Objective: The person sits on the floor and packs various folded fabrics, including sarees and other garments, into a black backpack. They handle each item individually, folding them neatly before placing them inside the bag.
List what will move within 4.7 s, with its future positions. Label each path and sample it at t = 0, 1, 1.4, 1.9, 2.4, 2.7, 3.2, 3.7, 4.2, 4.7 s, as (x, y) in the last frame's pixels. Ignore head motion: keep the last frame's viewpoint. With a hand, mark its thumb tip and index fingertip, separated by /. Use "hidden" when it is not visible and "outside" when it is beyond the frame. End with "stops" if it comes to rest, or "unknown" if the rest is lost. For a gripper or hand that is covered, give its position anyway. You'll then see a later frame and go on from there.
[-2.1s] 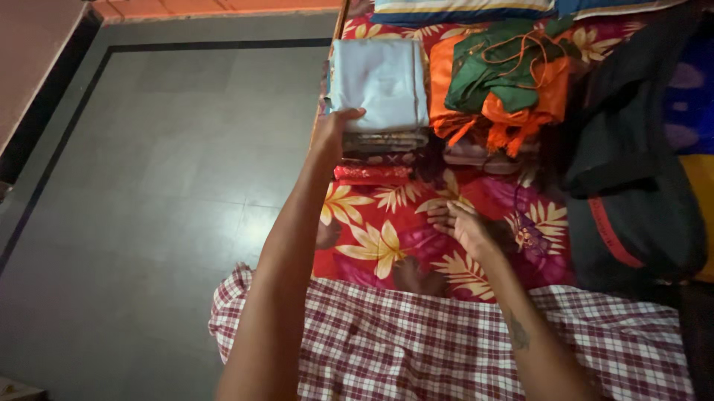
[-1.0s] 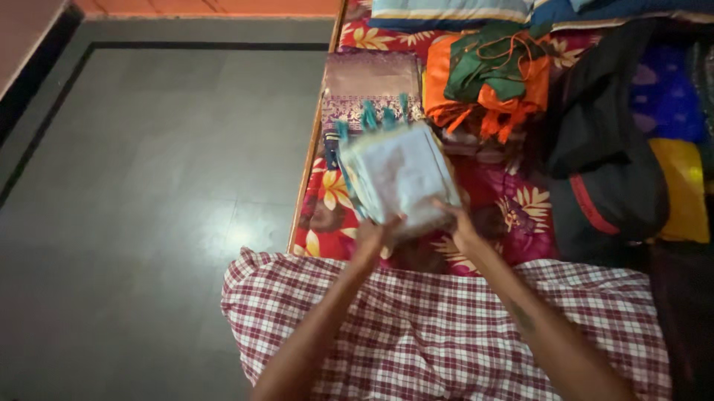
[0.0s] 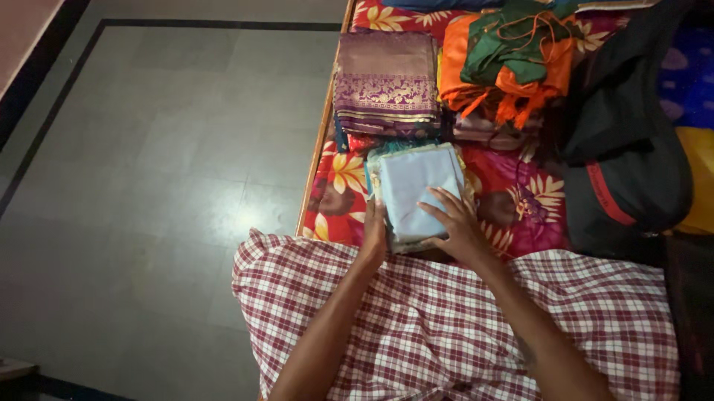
pale blue and cream folded saree: (421, 194) (428, 189) (431, 195) (431, 195) (438, 191) (441, 201) (436, 205) (412, 190) (416, 189) (418, 187)
left hand: (381, 200)/(385, 194) (393, 197)/(387, 184) (400, 200)/(383, 169) (399, 210)/(391, 192) (399, 211)/(410, 202) (402, 206)/(404, 198) (396, 196)/(407, 203) (386, 196)/(391, 191) (406, 235)/(370, 177) (394, 227)/(374, 172)
right hand: (426, 242)/(419, 201) (457, 214)/(455, 202) (453, 219)/(472, 204) (459, 206)/(467, 186) (412, 226)/(439, 191) (468, 207)/(483, 193) (419, 241)/(414, 217) (441, 217)/(456, 191) (455, 224)/(456, 192) (461, 219)/(466, 193)

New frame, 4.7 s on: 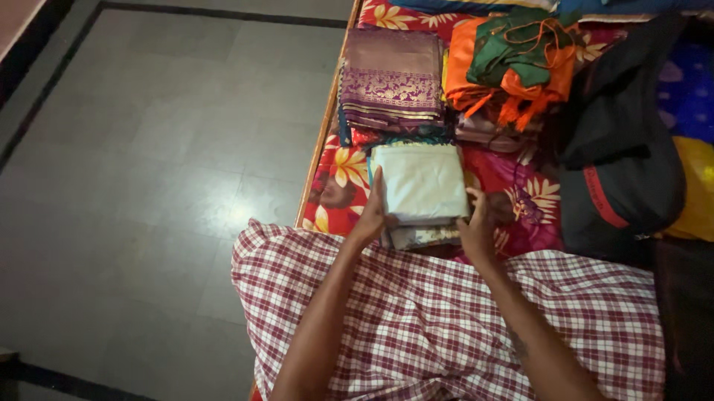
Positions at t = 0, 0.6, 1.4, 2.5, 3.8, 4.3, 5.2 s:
pale blue and cream folded saree: (419, 184) (419, 183) (415, 180) (418, 181) (416, 183) (416, 179) (403, 181)
left hand: (394, 223)/(377, 168) (397, 224)/(387, 175) (395, 196)/(370, 184) (384, 195)/(383, 205) (390, 215)/(389, 186) (430, 213)/(425, 184) (414, 209)/(396, 179)
right hand: (460, 217)/(466, 191) (457, 218)/(470, 190) (458, 216)/(469, 206) (443, 218)/(452, 211) (457, 212)/(463, 214) (438, 209)/(446, 186) (449, 213)/(449, 185)

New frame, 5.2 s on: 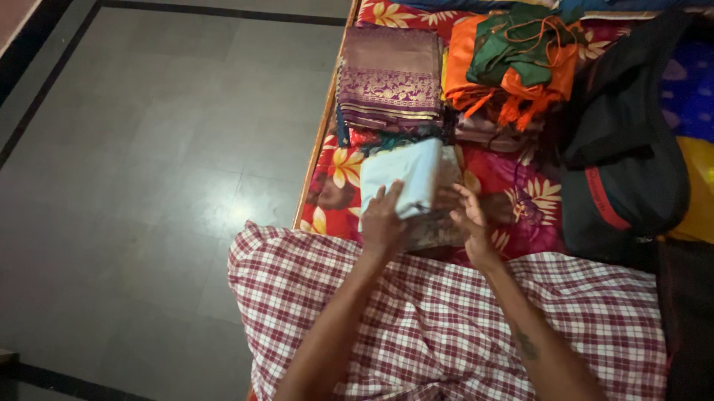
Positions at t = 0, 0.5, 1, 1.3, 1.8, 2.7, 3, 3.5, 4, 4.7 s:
pale blue and cream folded saree: (402, 182) (416, 192) (428, 192) (426, 196) (431, 197) (439, 194) (435, 200) (442, 202) (538, 190) outside
left hand: (414, 210)/(395, 180) (380, 194)/(393, 193) (396, 213)/(395, 192) (400, 205)/(394, 190) (418, 230)/(384, 192) (431, 220)/(395, 202) (409, 204)/(384, 188) (417, 215)/(401, 193) (476, 221)/(469, 178) outside
right hand: (450, 215)/(450, 185) (481, 204)/(451, 193) (492, 204)/(465, 196) (464, 211)/(458, 201) (476, 220)/(464, 194) (451, 217)/(453, 203) (453, 224)/(454, 203) (455, 224)/(456, 203) (566, 214)/(577, 171) outside

